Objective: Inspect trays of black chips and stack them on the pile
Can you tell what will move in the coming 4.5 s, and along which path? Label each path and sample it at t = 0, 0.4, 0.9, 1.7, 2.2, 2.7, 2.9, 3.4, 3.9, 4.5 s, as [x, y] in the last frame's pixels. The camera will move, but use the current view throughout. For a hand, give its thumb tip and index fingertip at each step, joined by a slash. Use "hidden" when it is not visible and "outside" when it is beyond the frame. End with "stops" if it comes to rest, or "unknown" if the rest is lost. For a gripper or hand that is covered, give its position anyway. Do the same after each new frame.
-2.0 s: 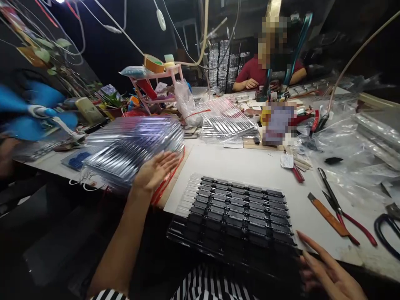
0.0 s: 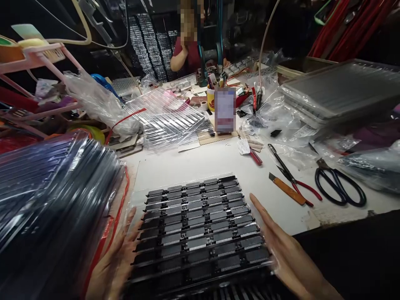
clear tray of black chips: [195, 233] [192, 235] [192, 233] [209, 241] [205, 245] [196, 236] [195, 232] [198, 230] [195, 236] [192, 231]
left hand: [123, 233]/[128, 212] [120, 233]/[134, 210] [122, 234]/[132, 210] [115, 239]/[122, 205] [88, 256]/[103, 215] [107, 245]/[127, 214] [116, 246]/[121, 215] [121, 243]/[124, 215] [120, 246]/[127, 215] [116, 238]/[124, 212]
right hand: [266, 209]/[251, 196] [271, 214]/[259, 207] [227, 174]/[228, 174] [283, 221]/[272, 203] [281, 203]/[262, 202] [251, 195]/[226, 202] [251, 194]/[226, 196] [248, 196]/[236, 193] [239, 208]/[244, 199] [242, 205]/[234, 199]

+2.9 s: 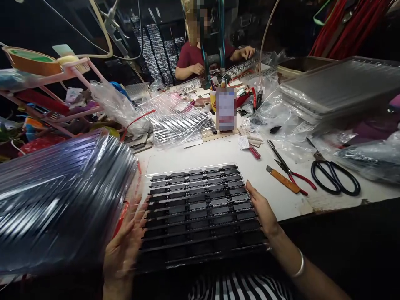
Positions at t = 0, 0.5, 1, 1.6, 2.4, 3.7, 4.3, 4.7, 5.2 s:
clear tray of black chips: [198, 212] [199, 211] [198, 215] [195, 211] [195, 204] [192, 193] stops
left hand: [133, 220]/[136, 198] [136, 220]/[138, 199] [135, 221]/[140, 199] [132, 215]/[138, 197] [138, 209]/[146, 196] [139, 220]/[139, 200] [139, 218]/[140, 199] [138, 216]/[143, 198] [138, 230]/[141, 203]
right hand: [245, 180]/[224, 182] [243, 182]/[233, 180] [236, 193]/[240, 185] [238, 192]/[232, 186] [238, 191]/[232, 185] [238, 185]/[230, 181] [240, 191]/[233, 184] [241, 190]/[235, 180] [243, 191]/[236, 181]

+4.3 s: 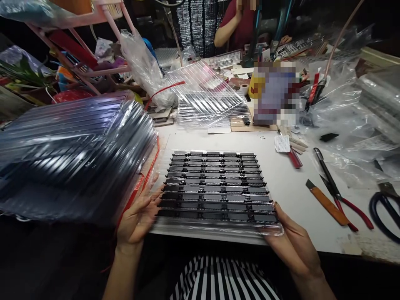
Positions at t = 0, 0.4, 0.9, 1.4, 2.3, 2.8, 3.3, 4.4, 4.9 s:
clear tray of black chips: [214, 187] [214, 185] [214, 185] [213, 186] [212, 180] [212, 178] [212, 183] stops
left hand: [153, 196]/[155, 175] [153, 194]/[159, 175] [151, 209]/[157, 181] [150, 209]/[157, 181] [150, 200]/[152, 178] [150, 199]/[151, 178] [154, 204]/[155, 179] [155, 205]/[159, 184] [144, 196]/[156, 180]
right hand: [272, 202]/[262, 190] [273, 201]/[266, 186] [275, 202]/[266, 187] [276, 202]/[265, 190] [278, 205]/[270, 188] [279, 206]/[268, 196] [276, 207]/[269, 201] [277, 207]/[267, 201] [283, 210]/[260, 216]

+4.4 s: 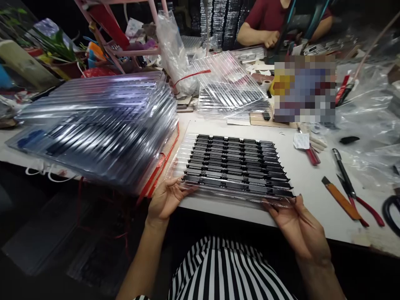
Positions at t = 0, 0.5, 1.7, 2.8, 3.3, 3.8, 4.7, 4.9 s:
clear tray of black chips: [230, 165] [231, 163] [225, 175] [229, 174] stops
left hand: [179, 179]/[182, 162] [169, 170]/[179, 159] [189, 199]/[185, 183] [203, 147]/[201, 133] [177, 169]/[176, 160] [185, 169]/[184, 159] [185, 159]/[184, 149] [187, 149]/[187, 142]
right hand: [296, 192]/[288, 185] [306, 192]/[280, 197] [288, 192]/[277, 190] unknown

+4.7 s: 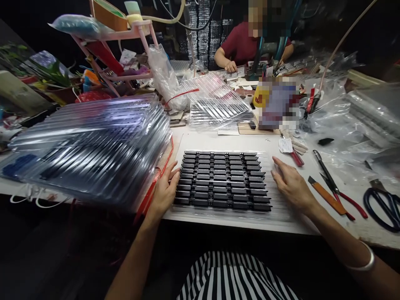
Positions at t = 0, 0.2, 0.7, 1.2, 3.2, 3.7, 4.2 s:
empty clear plastic tray: [91, 121] [91, 121] [91, 121] [91, 121] [98, 125] [119, 129] [204, 134]
left hand: [180, 172]/[179, 162] [182, 162]/[182, 156] [171, 162]/[165, 150] [172, 162]/[165, 150] [132, 129]/[148, 127] [149, 142]/[147, 144] [242, 215]/[240, 215]
right hand: [270, 171]/[270, 158] [277, 181]/[271, 167] [283, 180]/[279, 164] [284, 180]/[282, 164] [279, 194]/[275, 177] [279, 193]/[270, 179] [264, 180]/[248, 166]

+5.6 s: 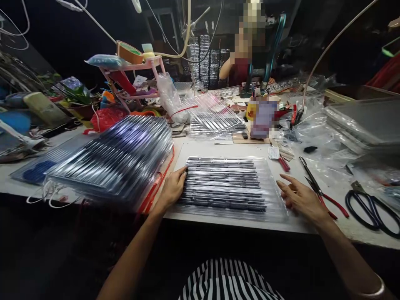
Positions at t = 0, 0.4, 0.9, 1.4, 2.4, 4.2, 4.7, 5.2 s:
clear tray of black chips: [228, 187] [228, 187] [228, 187] [228, 187] [228, 187] [234, 217] [233, 177] [229, 186]
empty clear plastic tray: [228, 182] [227, 184] [227, 182] [227, 180] [226, 179] [234, 215] [233, 179] [229, 189]
left hand: [185, 172]/[187, 166] [198, 175]/[193, 164] [194, 178]/[191, 166] [194, 175]/[194, 167] [223, 189]/[220, 171] [171, 223]/[186, 204] [166, 165]/[172, 166] unknown
right hand: [278, 180]/[279, 175] [262, 177]/[256, 167] [247, 182]/[245, 166] [245, 173]/[240, 164] [233, 186]/[229, 167] [305, 238]/[285, 214] [299, 164]/[291, 157] [262, 166]/[265, 164]

